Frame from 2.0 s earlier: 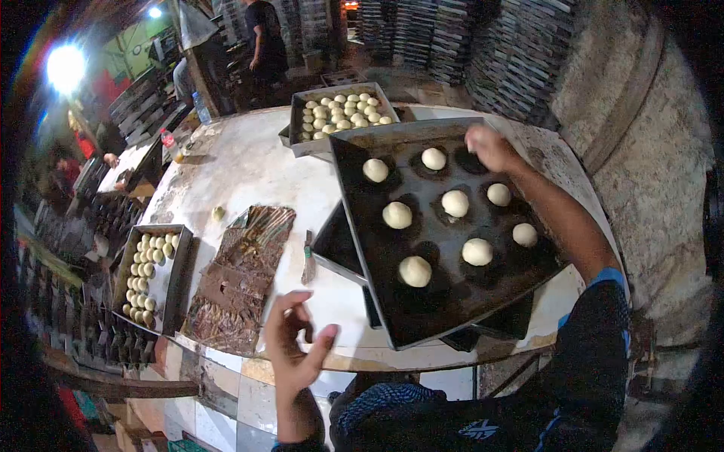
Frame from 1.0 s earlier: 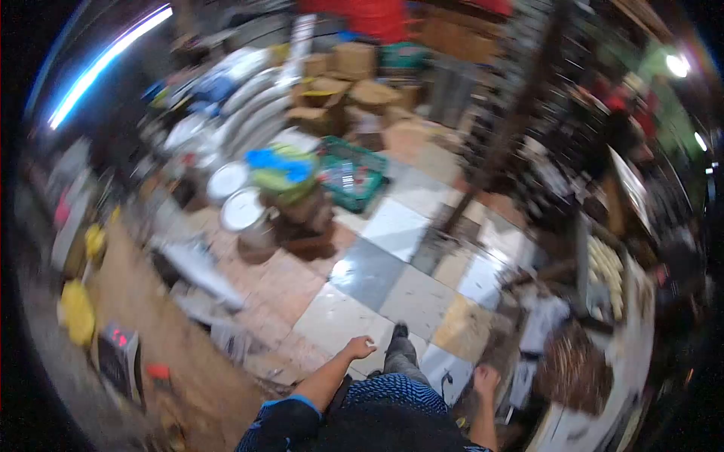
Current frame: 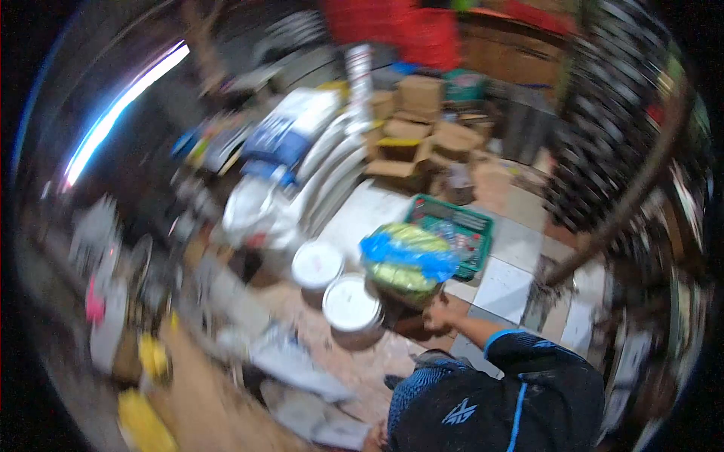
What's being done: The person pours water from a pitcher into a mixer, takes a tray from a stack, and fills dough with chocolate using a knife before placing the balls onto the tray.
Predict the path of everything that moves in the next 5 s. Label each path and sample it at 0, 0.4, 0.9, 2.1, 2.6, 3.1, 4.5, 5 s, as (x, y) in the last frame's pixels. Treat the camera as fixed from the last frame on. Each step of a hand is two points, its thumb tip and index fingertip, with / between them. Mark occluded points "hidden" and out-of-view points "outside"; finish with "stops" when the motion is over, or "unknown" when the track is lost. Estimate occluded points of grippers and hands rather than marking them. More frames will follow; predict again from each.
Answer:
pink plastic water scoop: (94, 303) (94, 303) (94, 303) (94, 303) (93, 305) (98, 270) (138, 252) (139, 253)
left hand: (377, 416)/(383, 419) (288, 335)/(292, 339) (240, 302)/(243, 307) (222, 295)/(227, 299) (201, 287)/(205, 289) (199, 279)/(203, 280) (187, 259)/(191, 260) (184, 256)/(188, 256)
right hand: (427, 317)/(427, 311) (441, 342)/(448, 343) (250, 249)/(258, 251) (114, 247)/(114, 248) (88, 298)/(95, 297) (95, 261)/(101, 260) (134, 245)/(139, 243) (135, 245)/(140, 244)

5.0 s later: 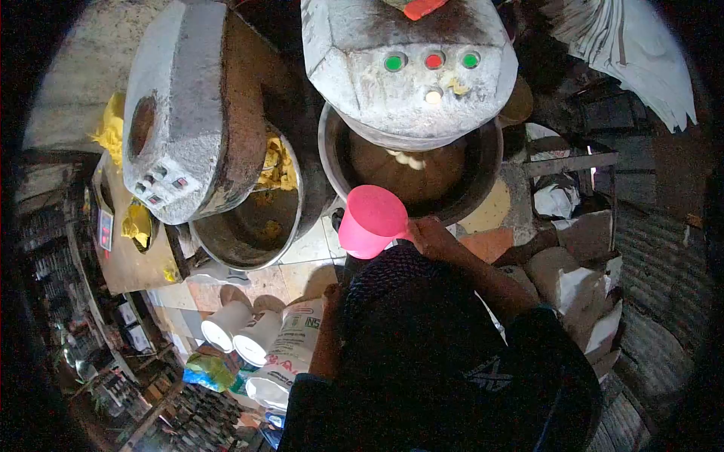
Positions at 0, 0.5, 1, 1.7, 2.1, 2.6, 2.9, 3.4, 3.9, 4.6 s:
pink plastic water scoop: (373, 220) (373, 224) (371, 225) (369, 226) (368, 230) stops
right hand: (407, 223)/(411, 230) (408, 227)/(411, 232) (407, 232)/(409, 230) (406, 224)/(401, 228) (405, 226)/(404, 231) (404, 225)/(397, 227) stops

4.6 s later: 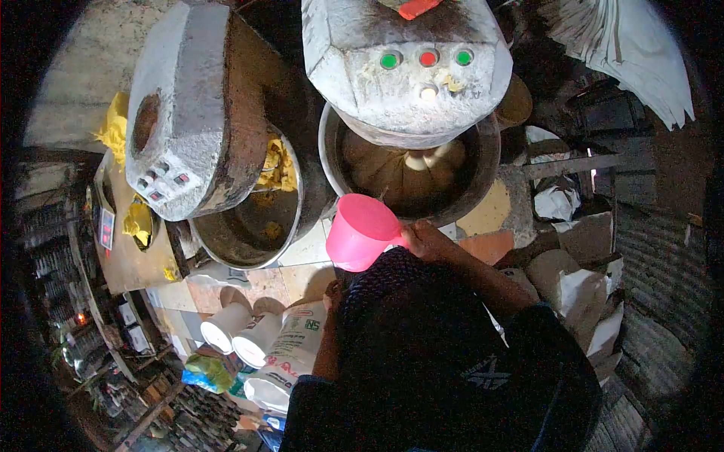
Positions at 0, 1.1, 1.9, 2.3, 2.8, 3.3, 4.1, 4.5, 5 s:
pink plastic water scoop: (362, 232) (360, 233) (290, 213) (118, 151) (166, 66) hidden hidden hidden hidden
left hand: (340, 280)/(337, 278) (339, 280)/(336, 280) (312, 280)/(313, 278) (308, 311)/(311, 311) (285, 326)/(294, 328) (184, 321)/(192, 322) (214, 352)/(218, 356) (150, 329)/(154, 328) (160, 341)/(163, 339)
right hand: (403, 230)/(393, 225) (398, 227)/(388, 230) (330, 212)/(344, 210) (127, 135)/(140, 142) (169, 50)/(182, 40) (73, 266)/(79, 257) (85, 337)/(85, 335) (77, 320)/(78, 318) (86, 319)/(87, 317)

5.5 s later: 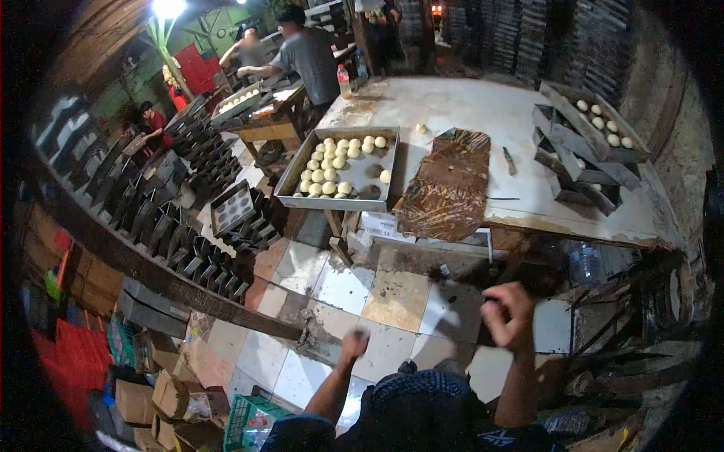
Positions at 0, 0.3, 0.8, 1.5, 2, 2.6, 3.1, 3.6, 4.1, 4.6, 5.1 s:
square metal baking tray: hidden hidden hidden hidden hidden hidden (248, 239) (235, 204) (224, 138) (472, 68) (597, 106)
pale dough ball: (386, 176) (386, 176) (391, 142) (371, 161) (233, 225) (218, 273) (220, 278) (221, 284) (222, 289) (290, 298) (376, 303)
left hand: (366, 331)/(363, 332) (377, 176)/(375, 178) (393, 143)/(381, 140) (367, 156)/(354, 150) (227, 228)/(241, 224) (215, 268)/(214, 273) (222, 288)/(226, 295) (224, 284)/(229, 290) (221, 280)/(225, 287) (322, 302)/(323, 311) (380, 292)/(381, 301)
right hand: (487, 304)/(490, 292) (514, 214)/(514, 217) (455, 151)/(451, 154) (364, 148)/(360, 153) (220, 204)/(220, 209) (254, 228)/(258, 230) (243, 234)/(246, 237) (236, 210)/(242, 211) (257, 159)/(260, 163) (482, 102)/(496, 88) (574, 96)/(600, 127)

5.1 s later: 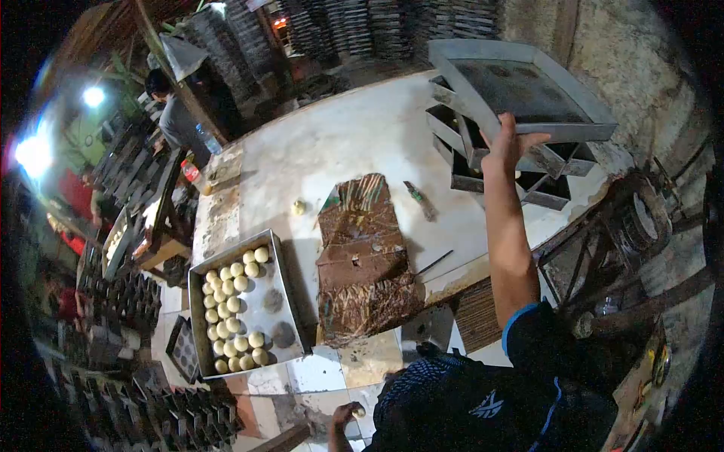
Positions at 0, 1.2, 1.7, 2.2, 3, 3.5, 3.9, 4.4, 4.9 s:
thin metal spreading knife: (434, 263) (410, 251) (423, 260) (415, 259) (410, 279) (433, 260) stops
pale dough ball: (358, 411) (368, 338) (387, 295) (371, 316) (393, 293) (373, 296) (386, 413) (409, 444) (495, 328)
left hand: (354, 401)/(360, 406) (358, 337)/(359, 328) (376, 298)/(378, 292) (360, 319)/(357, 310) (377, 301)/(384, 292) (400, 300)/(357, 302) (400, 414)/(381, 413) outside/(410, 443) (537, 293)/(506, 279)
right hand: (503, 110)/(545, 136) (435, 249)/(422, 245) (432, 255)/(434, 263) (430, 252)/(424, 251) (431, 267)/(411, 266) (385, 305)/(376, 284) (399, 409)/(382, 401) (419, 442)/(402, 436) (508, 308)/(501, 303)

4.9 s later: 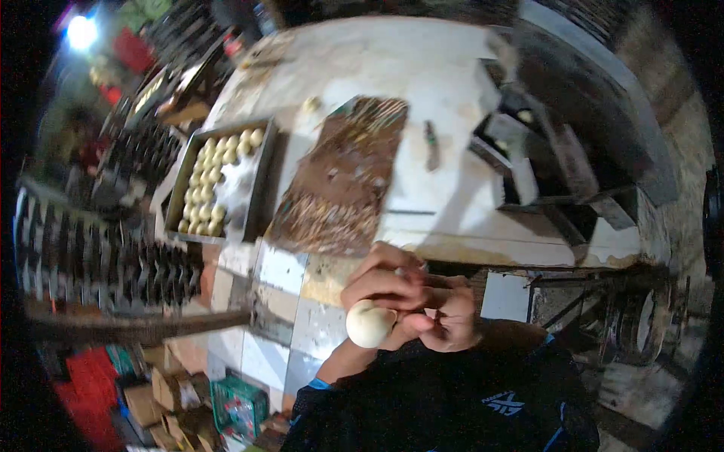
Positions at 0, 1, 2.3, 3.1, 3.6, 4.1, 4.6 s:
thin metal spreading knife: (408, 212) (408, 212) (408, 212) (408, 212) (387, 203) (371, 202) (407, 206)
pale dough ball: (369, 324) (589, 79) stops
pale dough ball: (217, 214) (217, 214) (389, 218) (339, 310) (311, 273) (356, 248) (332, 237)
left hand: (433, 326)/(413, 279) (448, 192)/(442, 175) (374, 191)/(363, 175) (280, 322)/(303, 305) (278, 254)/(285, 239) (330, 216)/(341, 212) (298, 215)/(311, 199)
right hand: (401, 314)/(392, 302) (592, 77)/(586, 58) (381, 185)/(375, 166) (322, 270)/(322, 269) (406, 211)/(398, 204) (381, 206)/(377, 204) (347, 216)/(349, 204)

